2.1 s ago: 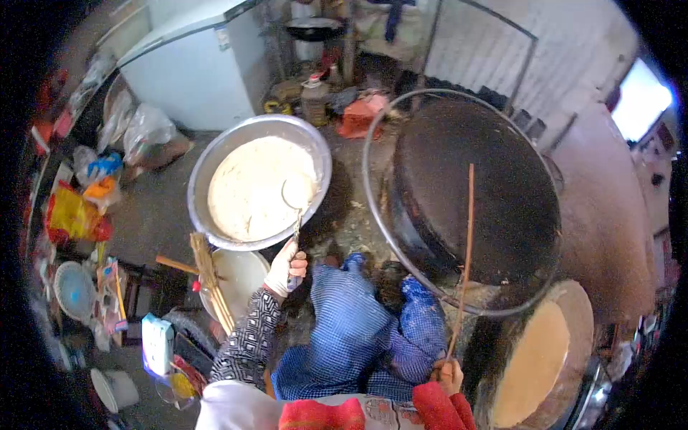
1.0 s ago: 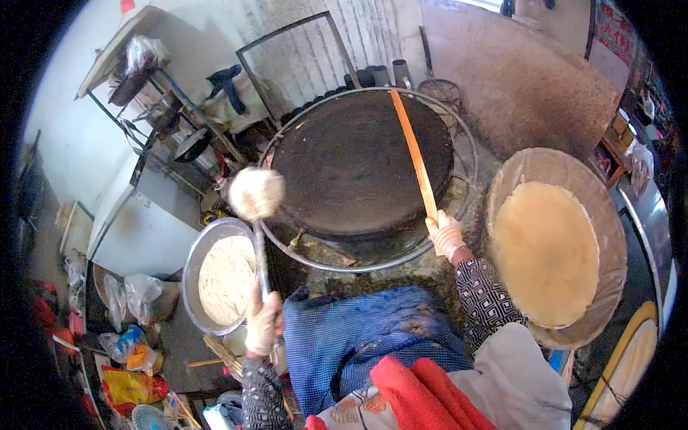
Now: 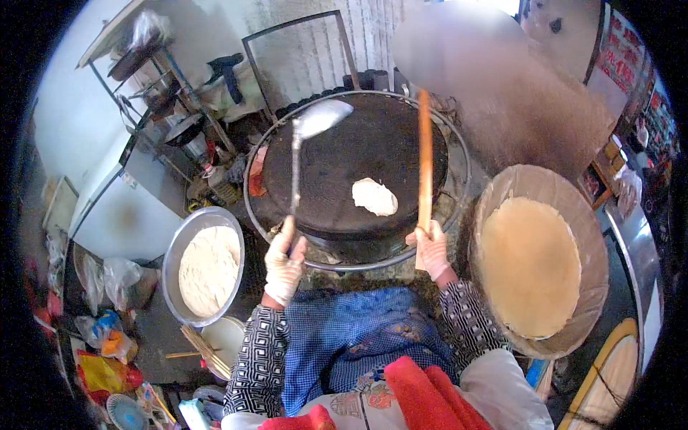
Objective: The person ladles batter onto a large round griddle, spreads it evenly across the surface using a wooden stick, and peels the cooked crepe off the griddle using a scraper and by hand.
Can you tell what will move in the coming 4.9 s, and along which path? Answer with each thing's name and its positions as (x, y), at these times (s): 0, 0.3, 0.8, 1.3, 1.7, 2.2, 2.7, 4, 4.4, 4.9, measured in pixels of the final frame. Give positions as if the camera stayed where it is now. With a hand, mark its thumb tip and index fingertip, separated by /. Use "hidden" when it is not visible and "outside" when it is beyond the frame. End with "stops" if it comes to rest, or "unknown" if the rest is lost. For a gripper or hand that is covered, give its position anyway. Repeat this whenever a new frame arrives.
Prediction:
metal ladle with blue handle: (297, 156) (210, 255) (222, 294) (228, 312) stops
long flat wooden spreading stick: (425, 172) (360, 202) (375, 198) (373, 200) (382, 195) (397, 196) (381, 213) (406, 195) (390, 199) (419, 188)
left hand: (301, 243)/(289, 217) (228, 298)/(213, 286) (230, 306)/(222, 298) (354, 281)/(344, 262) (343, 282)/(337, 264) (337, 277)/(332, 262) (338, 281)/(328, 272) (357, 287)/(343, 264) (341, 286)/(332, 266) (325, 279)/(311, 260)
right hand: (417, 228)/(419, 225) (397, 261)/(398, 264) (398, 240)/(405, 244) (404, 249)/(415, 246) (412, 237)/(424, 237) (430, 238)/(438, 239) (424, 255)/(433, 251) (434, 235)/(442, 236) (432, 242)/(437, 238) (445, 229)/(448, 232)

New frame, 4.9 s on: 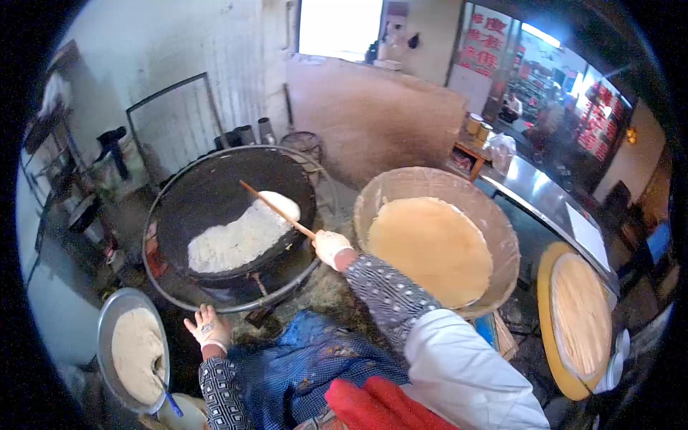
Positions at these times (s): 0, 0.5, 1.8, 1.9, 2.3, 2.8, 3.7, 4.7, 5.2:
long flat wooden spreading stick: (281, 212) (280, 221) (267, 223) (265, 240) (268, 218) (265, 223) (275, 224) (281, 237) (298, 223)
large round rotating griddle with metal ring: (237, 217) (225, 217) (215, 232) (209, 240) (201, 253) (193, 268) (229, 234) (251, 226) (254, 224)
left hand: (226, 322)/(209, 308) (280, 318)/(258, 299) (228, 315)/(224, 311) (258, 322)/(256, 323) (256, 324)/(245, 315) (234, 334)/(227, 330) (248, 326)/(232, 314) (257, 320)/(240, 308) (289, 321)/(271, 306)
right hand: (317, 241)/(321, 242) (322, 250)/(332, 248) (312, 249)/(321, 247) (311, 257)/(318, 255) (318, 240)/(325, 236) (308, 245)/(316, 241) (310, 248)/(319, 246) (331, 251)/(337, 248) (337, 245)/(343, 244)

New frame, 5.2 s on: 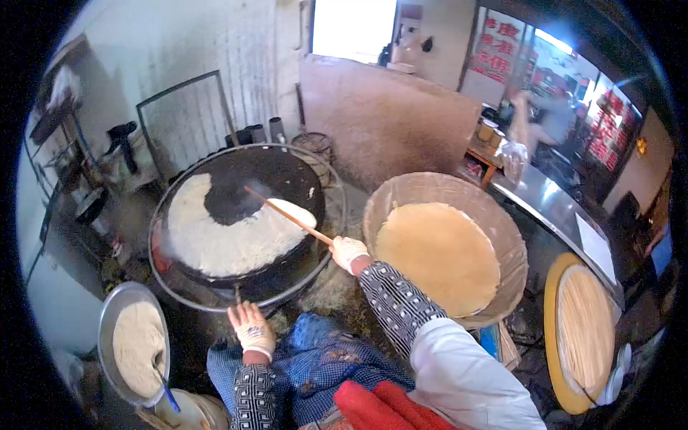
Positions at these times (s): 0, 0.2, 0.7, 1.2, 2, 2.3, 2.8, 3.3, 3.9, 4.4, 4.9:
long flat wooden spreading stick: (292, 218) (279, 235) (277, 222) (291, 222) (279, 227) (285, 233) (291, 222) (293, 234) (307, 232) (296, 240) (307, 233)
large round rotating griddle with metal ring: (245, 215) (247, 217) (238, 223) (228, 238) (232, 239) (242, 243) (238, 235) (253, 229) (268, 224) (263, 230) (259, 238)
left hand: (270, 321)/(254, 303) (262, 321)/(244, 304) (237, 322)/(220, 308) (285, 317)/(268, 302) (247, 319)/(237, 307) (241, 322)/(233, 311) (285, 317)/(270, 304) (268, 317)/(257, 310) (251, 321)/(236, 309) (281, 318)/(266, 304) (288, 322)/(272, 306)
right hand: (332, 247)/(340, 246) (327, 254)/(336, 252) (321, 249)/(330, 248) (333, 246)/(343, 242) (331, 251)/(339, 248) (336, 257)/(343, 254) (334, 249)/(342, 246) (343, 261)/(349, 260) (347, 256)/(352, 256) (344, 264)/(351, 262) (347, 257)/(355, 255)

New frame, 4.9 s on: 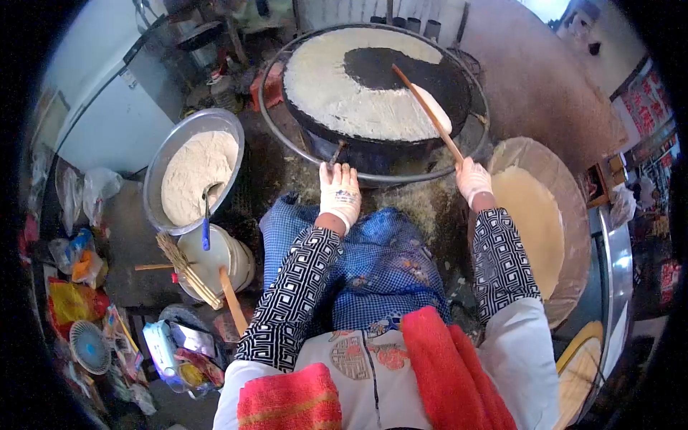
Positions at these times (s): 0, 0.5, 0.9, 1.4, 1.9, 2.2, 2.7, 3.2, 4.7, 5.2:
long flat wooden spreading stick: (430, 114) (431, 121) (438, 123) (430, 118) (417, 115) (419, 116) (437, 116) (431, 117) (418, 119) (418, 166)
large round rotating griddle with metal ring: (376, 88) (380, 89) (381, 98) (367, 94) (370, 92) (372, 93) (375, 94) (373, 93) (385, 92) (387, 99)
left hand: (356, 193)/(350, 167) (335, 181)/(332, 161) (331, 186)/(317, 163) (365, 190)/(364, 173) (347, 182)/(343, 166) (336, 177)/(332, 163) (324, 178)/(308, 153) (365, 188)/(362, 170) (371, 191)/(371, 175) (388, 200)/(382, 178)
right hand: (458, 163)/(466, 167) (462, 173)/(469, 175) (460, 174)/(467, 177) (461, 167)/(470, 171) (454, 168)/(463, 170) (456, 168)/(466, 169) (463, 164)/(470, 166) (458, 168)/(467, 172) (455, 172)/(463, 175) (460, 221)/(469, 221)

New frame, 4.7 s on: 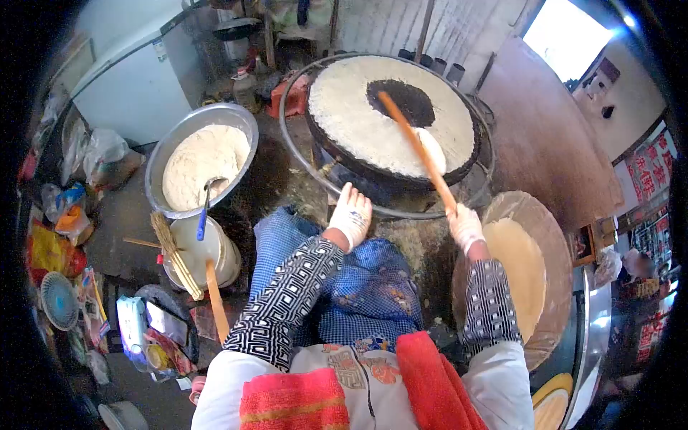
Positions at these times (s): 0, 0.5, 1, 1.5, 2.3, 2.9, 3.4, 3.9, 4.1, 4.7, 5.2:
long flat wooden spreading stick: (420, 152) (413, 198) (417, 147) (447, 171) (424, 161) (436, 167) (451, 163) (427, 177) (457, 166) stops
large round rotating griddle with metal ring: (392, 119) (393, 126) (394, 118) (426, 135) (428, 133) (424, 140) (423, 138) (436, 144) (435, 145) (424, 147) (432, 148)
left hand: (362, 214)/(364, 198) (377, 226)/(375, 204) (343, 205)/(340, 184) (326, 206)/(326, 181) (351, 219)/(347, 197) (327, 205)/(322, 186) (319, 182)/(315, 163) (366, 242)/(367, 215) (356, 236)/(352, 209) (317, 203)/(318, 183) (382, 233)/(382, 216)
right hand: (448, 209)/(456, 214) (447, 259)/(455, 260) (443, 196)/(451, 201) (466, 219)/(470, 223) (454, 212)/(461, 217) (455, 214)/(461, 221) (466, 210)/(468, 217) (453, 224)/(457, 227) (467, 207)/(472, 213) (466, 212)/(471, 218) (476, 215)/(480, 219)

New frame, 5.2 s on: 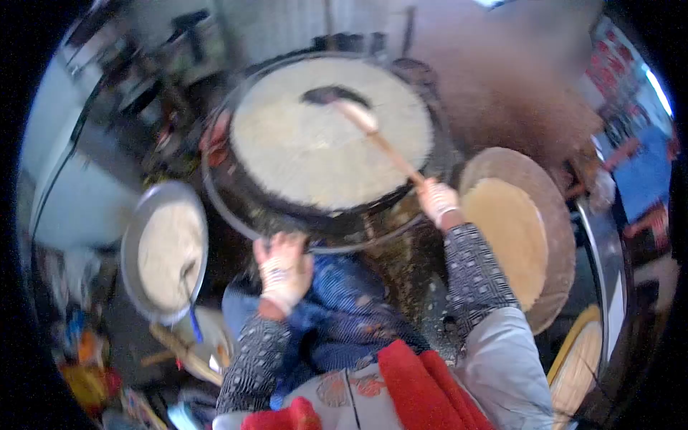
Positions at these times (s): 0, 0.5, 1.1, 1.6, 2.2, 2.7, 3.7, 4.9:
long flat wooden spreading stick: (381, 142) (383, 137) (451, 174) (465, 179) (464, 195) (459, 194) (479, 193) (460, 199)
large round rotating griddle with metal ring: (331, 135) (335, 135) (409, 172) (422, 171) (410, 163) (429, 169) (441, 173) (405, 166)
left hand: (309, 259)/(302, 240) (288, 248)/(280, 231) (312, 270)/(297, 258) (378, 308)/(371, 285) (305, 276)/(296, 252) (378, 304)/(370, 283) (399, 312)/(391, 288) (307, 267)/(305, 264)
right hand: (421, 187)/(428, 188) (433, 187)/(442, 186) (487, 236)/(494, 231) (497, 238)/(503, 236) (500, 250)/(506, 248) (496, 244)/(499, 243) (507, 238)/(510, 237) (507, 248)/(513, 245)

